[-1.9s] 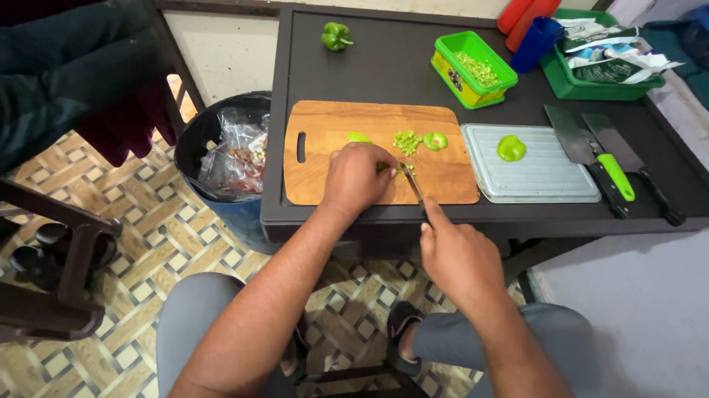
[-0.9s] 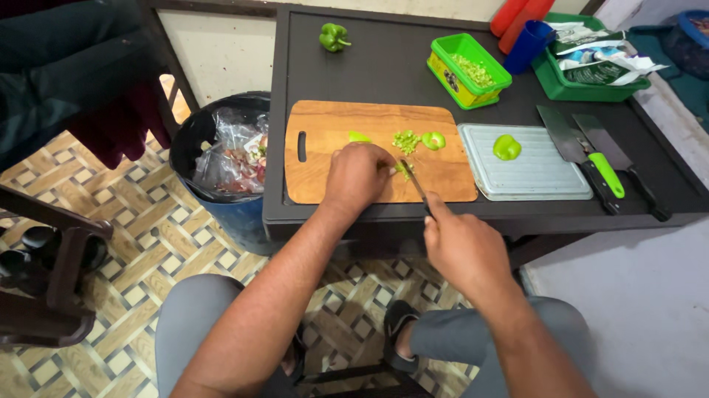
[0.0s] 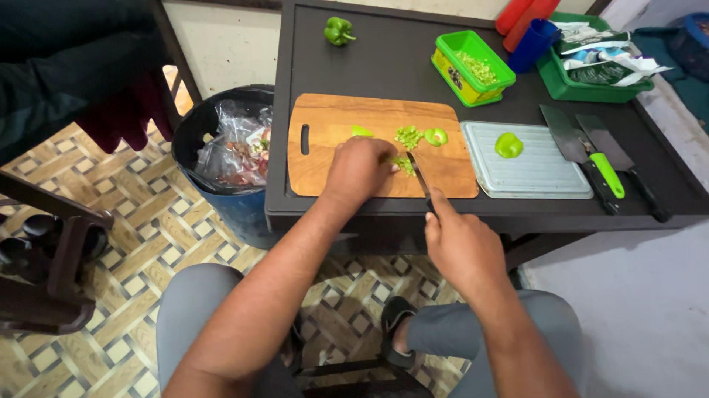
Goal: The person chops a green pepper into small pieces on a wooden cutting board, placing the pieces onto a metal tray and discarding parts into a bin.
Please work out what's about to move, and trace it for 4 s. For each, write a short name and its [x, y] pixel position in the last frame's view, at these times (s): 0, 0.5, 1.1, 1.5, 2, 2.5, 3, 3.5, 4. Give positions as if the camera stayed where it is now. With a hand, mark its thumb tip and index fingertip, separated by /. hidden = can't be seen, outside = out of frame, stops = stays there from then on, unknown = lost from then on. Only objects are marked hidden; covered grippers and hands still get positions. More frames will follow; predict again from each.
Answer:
small black-handled knife: [424, 188] [406, 179] [416, 187] [402, 174] [422, 188] [400, 179] [411, 190] [426, 196] [426, 183]
left hand: [395, 165]/[392, 156] [389, 161]/[392, 159] [387, 162]/[390, 153] [390, 163]/[388, 157] [392, 162]/[388, 157] [386, 162]/[386, 158] [389, 164]/[386, 160] [380, 150]/[381, 145] [358, 148]/[362, 135]
right hand: [430, 217]/[435, 190] [411, 203]/[414, 182] [422, 216]/[424, 189] [406, 204]/[409, 178] [429, 219]/[431, 193] [403, 208]/[406, 184] [418, 219]/[421, 192] [438, 236]/[436, 205] [447, 196]/[445, 181]

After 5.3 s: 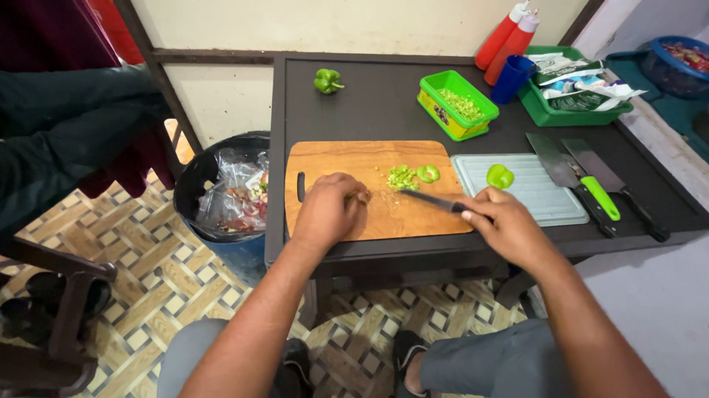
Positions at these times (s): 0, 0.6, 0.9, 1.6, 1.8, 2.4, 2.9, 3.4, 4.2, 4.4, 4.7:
small black-handled knife: [445, 205] [446, 205] [451, 217] [460, 184] [467, 184] [461, 191] [462, 186] [465, 187] [459, 196] [453, 190] [449, 195]
green pepper wedge: [361, 196] [363, 196] [374, 202] [398, 209] [398, 209] [398, 209] [391, 200] [388, 204] [385, 212] stops
left hand: [355, 199]/[363, 194] [364, 197]/[359, 192] [380, 212]/[375, 196] [375, 173]/[380, 174] [375, 171]/[379, 164] [405, 209]/[388, 203] [392, 201]/[387, 201] [395, 211]/[393, 202] [375, 208]/[379, 202] [381, 213]/[380, 206] [381, 215]/[380, 202]
right hand: [466, 215]/[460, 199] [466, 219]/[462, 209] [470, 230]/[463, 216] [472, 197]/[470, 183] [476, 199]/[475, 184] [470, 207]/[471, 194] [471, 201]/[476, 195] [469, 202]/[476, 200] [467, 207]/[473, 209] [466, 211]/[470, 205] [463, 220]/[459, 212]

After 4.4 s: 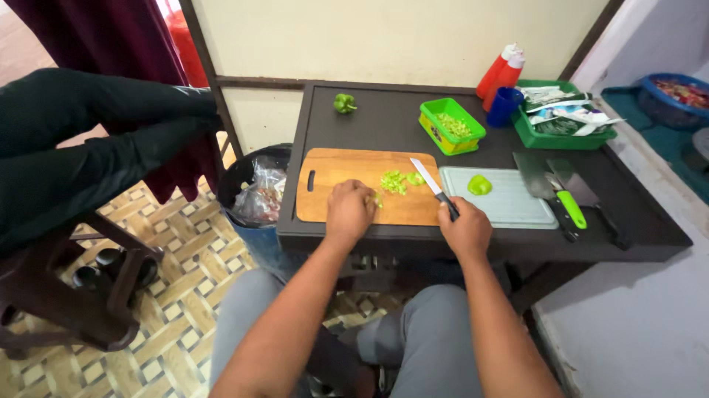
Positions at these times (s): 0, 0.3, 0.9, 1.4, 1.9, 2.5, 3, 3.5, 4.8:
small black-handled knife: [434, 188] [430, 191] [393, 210] [385, 203] [397, 211] [391, 221] [388, 216] [397, 225] [426, 236]
left hand: [372, 201]/[372, 196] [371, 201]/[371, 191] [373, 197]/[374, 187] [373, 198]/[374, 190] [373, 197]/[369, 192] [372, 199]/[370, 192] [369, 197]/[369, 192] [368, 198]/[365, 193] [381, 200]/[389, 194]
right hand: [443, 205]/[448, 202] [440, 212]/[439, 207] [400, 234]/[402, 215] [393, 228]/[393, 206] [408, 241]/[405, 214] [402, 255]/[399, 226] [396, 241]/[395, 218] [413, 261]/[408, 234] [428, 261]/[430, 232]

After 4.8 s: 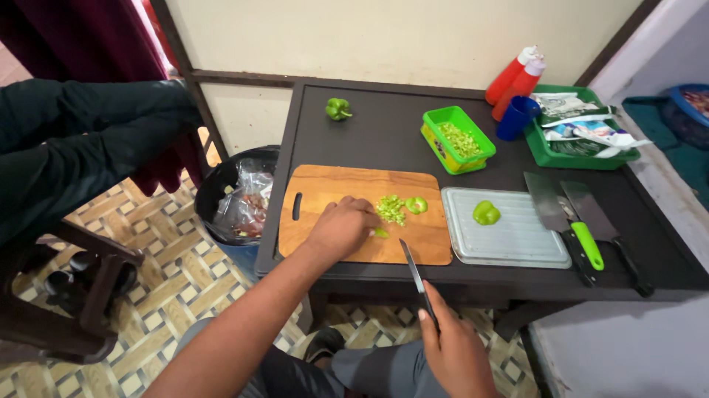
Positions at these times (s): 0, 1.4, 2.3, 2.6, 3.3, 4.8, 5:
small black-handled knife: [419, 283] [391, 256] [384, 254] [382, 254] [380, 251] [393, 260] [382, 260]
green pepper wedge: [380, 232] [372, 237] [368, 233] [366, 234] [369, 234] stops
left hand: [370, 236]/[379, 228] [373, 240]/[371, 233] [366, 240]/[364, 235] stops
right hand: [420, 314]/[424, 279] [398, 291]/[398, 259] [390, 288]/[393, 259] [388, 290]/[392, 265] [387, 283]/[390, 258] [402, 293]/[403, 264] [388, 286]/[391, 258]

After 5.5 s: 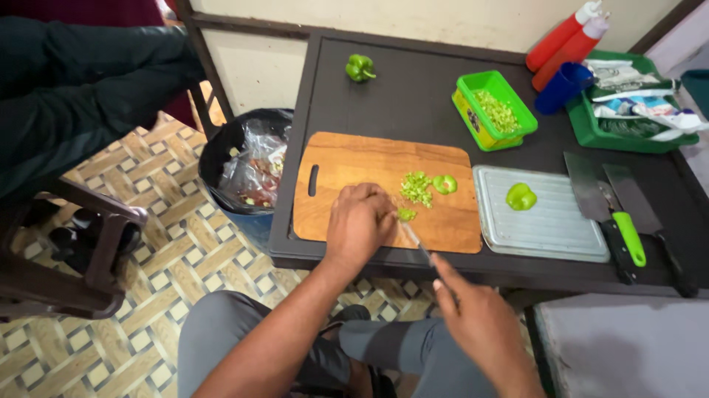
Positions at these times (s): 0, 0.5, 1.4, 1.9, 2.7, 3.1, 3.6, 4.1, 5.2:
small black-handled knife: [424, 252] [439, 221] [445, 211] [455, 209] [458, 208] [458, 209] [460, 211] [488, 204] [502, 204]
round green pepper end slice: [444, 184] [444, 184] [444, 184] [444, 184] [444, 184] [444, 184] [444, 184] [444, 184] [424, 162]
left hand: [390, 216]/[390, 211] [355, 186]/[362, 184] [367, 194]/[367, 185] [362, 193]/[361, 187] [300, 190]/[286, 169] [341, 193]/[328, 186] [393, 233]/[385, 204] [383, 191]/[367, 190] [423, 174]/[415, 160]
right hand: [439, 284]/[437, 253] [458, 238]/[453, 222] [463, 231]/[458, 215] [471, 230]/[466, 213] [470, 226]/[469, 210] [470, 228]/[469, 210] [474, 228]/[473, 211] [506, 227]/[500, 213] [515, 226]/[508, 216]

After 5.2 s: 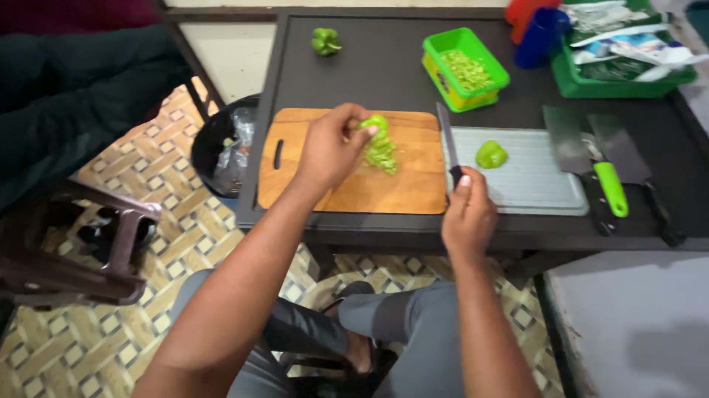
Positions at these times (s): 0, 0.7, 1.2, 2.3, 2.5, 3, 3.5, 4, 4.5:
small black-handled knife: [452, 158] [384, 191] [385, 180] [419, 203] [417, 207] [402, 204] [397, 195] [385, 200] [378, 203]
round green pepper end slice: [374, 126] [319, 144] [328, 146] [342, 173] [349, 177] [361, 174] [359, 176] [366, 176] [363, 181]
left hand: [372, 137]/[364, 124] [312, 144]/[312, 137] [324, 145]/[322, 137] [345, 179]/[342, 152] [347, 194]/[356, 160] [352, 184]/[358, 166] [357, 189]/[360, 167] [362, 185]/[367, 169] [360, 189]/[363, 176]
right hand: [465, 178]/[461, 170] [399, 211]/[398, 194] [401, 196]/[402, 180] [432, 219]/[432, 201] [429, 230]/[432, 212] [406, 234]/[416, 215] [398, 223]/[408, 197] [386, 225]/[395, 198] [380, 240]/[387, 208]

